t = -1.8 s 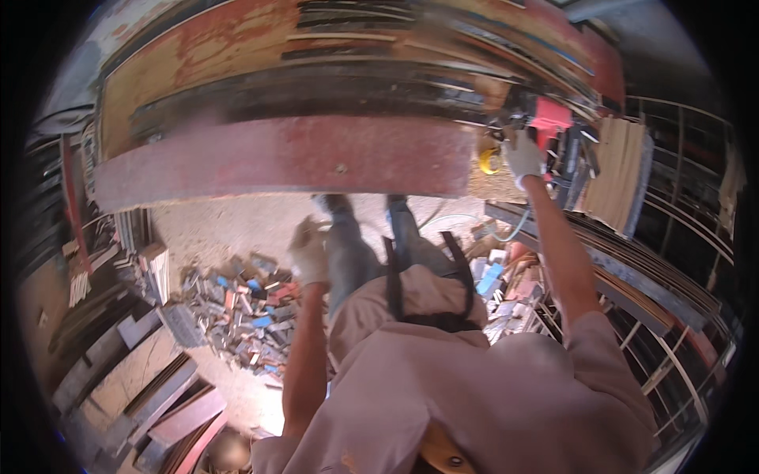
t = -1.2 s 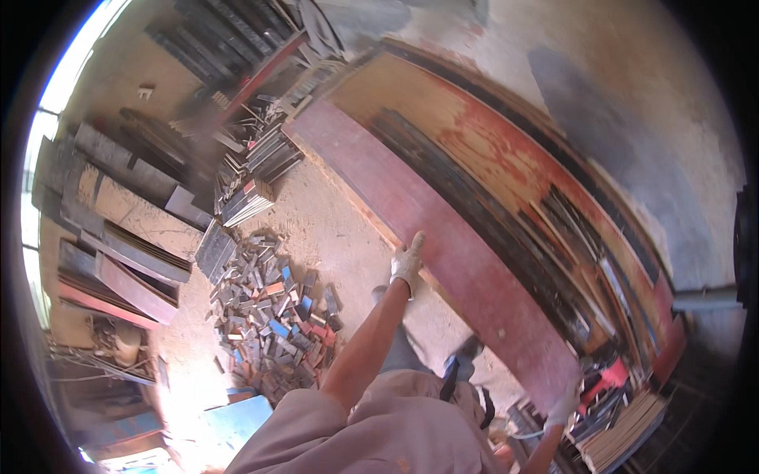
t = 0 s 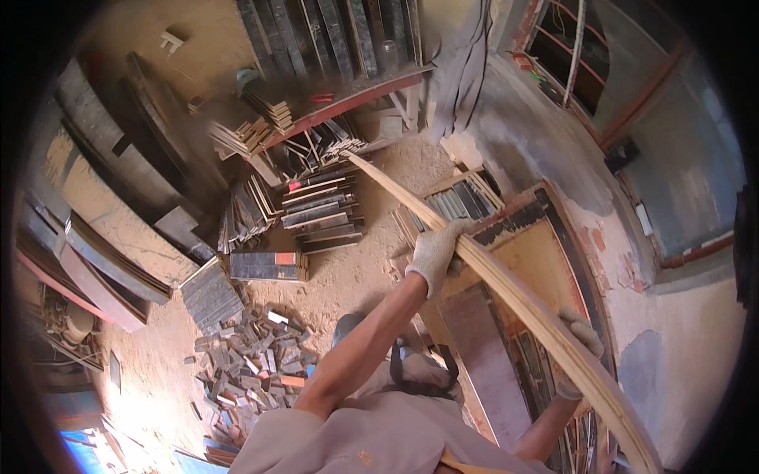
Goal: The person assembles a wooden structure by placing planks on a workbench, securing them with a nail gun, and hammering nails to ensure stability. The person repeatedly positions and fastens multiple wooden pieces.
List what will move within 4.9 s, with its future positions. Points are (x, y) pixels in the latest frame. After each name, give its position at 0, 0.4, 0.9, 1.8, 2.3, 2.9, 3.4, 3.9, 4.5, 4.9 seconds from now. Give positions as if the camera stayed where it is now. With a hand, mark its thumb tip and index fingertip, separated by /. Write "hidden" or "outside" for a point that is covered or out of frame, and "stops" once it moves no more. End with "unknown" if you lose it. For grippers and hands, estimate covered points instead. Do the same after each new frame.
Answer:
long red plywood plank: (492, 273) (494, 154) (455, 32) (525, 150) stops
long thin dark wooden strip: hidden hidden hidden hidden hidden hidden hidden hidden (572, 465) outside
left hand: (468, 220)/(467, 239) (449, 106)/(448, 116) (394, 43)/(405, 50) (368, 156)/(364, 160) (393, 289)/(383, 290) (491, 435)/(495, 429) (554, 448)/(561, 442) (557, 434)/(562, 427) (573, 467)/(577, 463) outside
right hand: (578, 354)/(573, 326) (519, 161)/(535, 152) (446, 42)/(456, 50) (405, 221)/(405, 227) (314, 404)/(310, 407) outside unknown

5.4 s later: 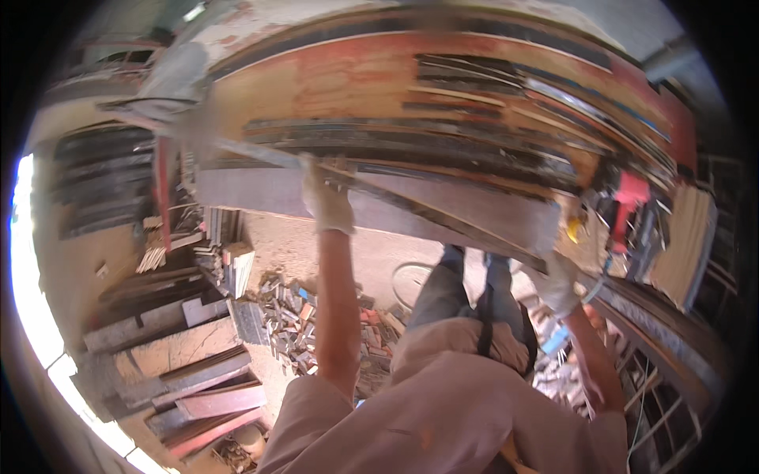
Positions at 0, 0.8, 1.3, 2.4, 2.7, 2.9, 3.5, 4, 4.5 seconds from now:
long thin dark wooden strip: (332, 175) (415, 219) (402, 178) (406, 185) (420, 184) (468, 180) (468, 180) (468, 180) (429, 182)
yellow tape measure: (574, 230) (574, 230) (574, 230) (574, 230) (572, 221) (573, 251) (559, 288) (575, 277) (626, 246)
left hand: (316, 153)/(326, 154) (387, 219)/(381, 199) (310, 182)/(312, 163) (307, 183)/(311, 165) (329, 182)/(327, 154) (445, 221)/(443, 205) (554, 281)/(547, 281) (554, 267)/(546, 273) (488, 206)/(493, 190)
right hand: (523, 266)/(534, 257) (589, 256)/(601, 231) (507, 218)/(511, 194) (563, 232)/(575, 209) (561, 239)/(568, 221) (562, 258)/(573, 234) (550, 293)/(550, 256) (563, 281)/(563, 259) (615, 244)/(616, 248)

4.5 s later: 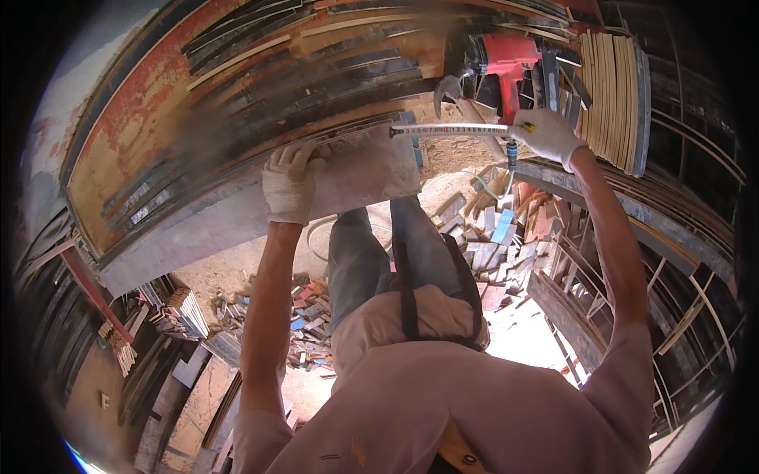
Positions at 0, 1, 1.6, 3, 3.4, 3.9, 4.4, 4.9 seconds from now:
long thin dark wooden strip: (237, 181) (243, 177) (238, 169) (214, 185) stops
yellow tape measure: (528, 127) (493, 124) hidden hidden hidden hidden hidden hidden
red pneumatic nail gun: (510, 69) (510, 69) (510, 69) (416, 181) (411, 179) (393, 183) (366, 189) (347, 197)
left hand: (319, 161)/(314, 141) (313, 163)/(310, 146) (323, 156)/(313, 146) (333, 149)/(323, 146) (333, 148)/(323, 146) (284, 164)/(282, 157) (240, 180)/(238, 177) (241, 180)/(238, 178)
right hand: (511, 129)/(515, 133) (473, 127)/(482, 121) (433, 135)/(453, 117) (411, 183)/(393, 178) (407, 180)/(393, 180) (382, 179)/(373, 182) (355, 186)/(350, 190) (331, 192)/(327, 195)

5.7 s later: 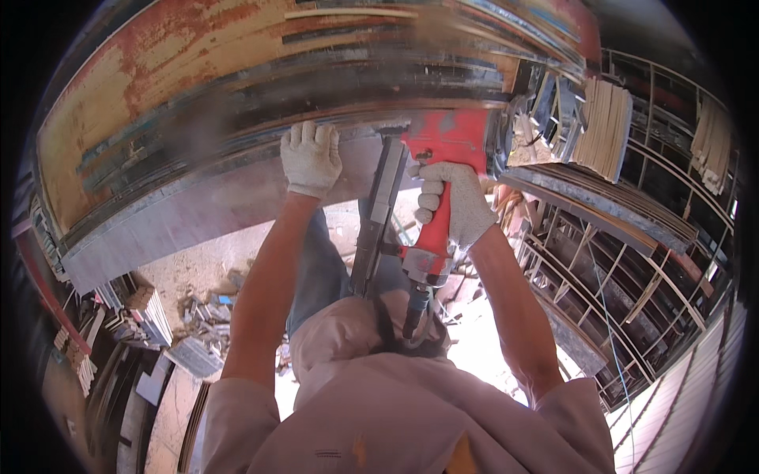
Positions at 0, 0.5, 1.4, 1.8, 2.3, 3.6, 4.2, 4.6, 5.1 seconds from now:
long thin dark wooden strip: (261, 145) (251, 146) (260, 140) (248, 145) (249, 148) (184, 178) (165, 186) (145, 199) (131, 208)
red pneumatic nail gun: (439, 172) (433, 175) (392, 175) (369, 185) (334, 189) (180, 236) (154, 239) (142, 253) (111, 270)
left hand: (334, 130)/(330, 124) (252, 152)/(250, 143) (253, 149)/(251, 142) (213, 166)/(212, 155) (178, 180)/(177, 172) (121, 214)/(120, 205) (124, 215)/(122, 206) (120, 221)/(117, 209) (94, 236)/(90, 229)
right hand: (421, 166)/(414, 167) (424, 170)/(415, 174) (372, 177)/(363, 177) (351, 182)/(343, 183) (314, 195)/(312, 194) (171, 244)/(175, 236) (149, 257)/(152, 253) (137, 261)/(140, 256) (108, 278)/(110, 272)

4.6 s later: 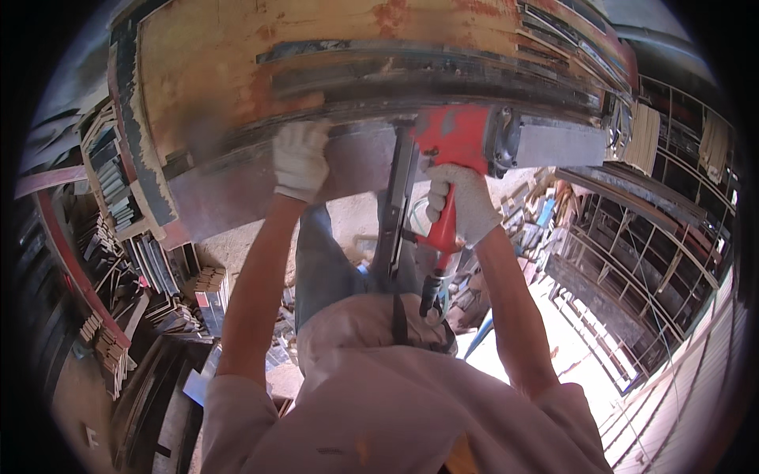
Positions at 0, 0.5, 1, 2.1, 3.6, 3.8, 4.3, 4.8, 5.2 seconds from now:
long thin dark wooden strip: (415, 118) (431, 118) (434, 120) (431, 118) (425, 119) (430, 118) (435, 126) (431, 130) (433, 120)
red pneumatic nail gun: (448, 164) (362, 178) (321, 178) (264, 189) (592, 259) (615, 205) (623, 113) (626, 120) (626, 120)
left hand: (315, 141)/(323, 124) (242, 158)/(244, 144) (245, 156)/(248, 143) (203, 157)/(196, 143) (535, 124)/(532, 120) stops
right hand: (431, 172)/(428, 169) (357, 188)/(348, 185) (322, 195)/(320, 193) (275, 204)/(272, 200) (574, 262)/(572, 265) (602, 208)/(602, 209) (613, 116)/(621, 116) (594, 138)/(600, 129) (597, 132)/(599, 129)

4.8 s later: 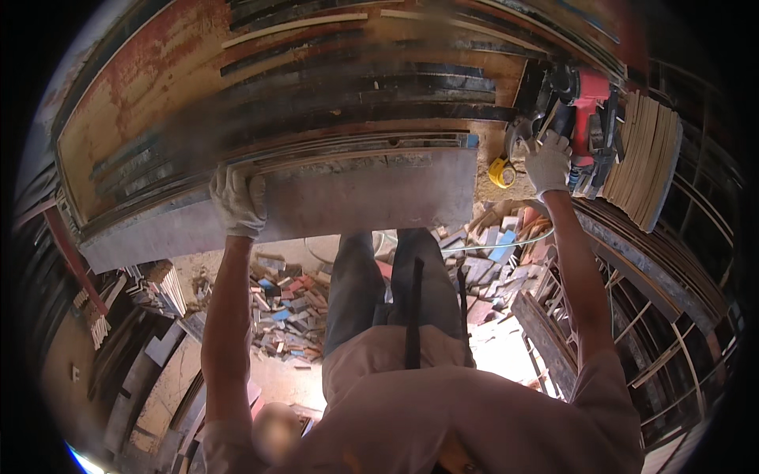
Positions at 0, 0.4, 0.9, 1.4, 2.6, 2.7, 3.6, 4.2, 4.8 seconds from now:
long thin dark wooden strip: (255, 166) (259, 154) (269, 137) (257, 139) (243, 153) stops
claw hammer with wooden handle: (523, 139) (527, 138) (411, 186) (406, 174) (164, 229) (219, 205) (159, 228) (243, 206) (356, 242)
left hand: (261, 171)/(254, 166) (259, 168)/(253, 165) (267, 162)/(266, 150) (260, 162)/(253, 146) (162, 212)/(149, 199) (165, 209)/(151, 196) (170, 215)/(152, 197) (149, 214)/(142, 197) (197, 254)/(186, 211)
right hand: (531, 151)/(544, 134) (532, 141)/(539, 136) (423, 203)/(431, 185) (390, 187)/(399, 160) (177, 255)/(173, 234) (229, 204)/(220, 195) (165, 224)/(158, 195) (236, 195)/(250, 199) (356, 220)/(363, 213)

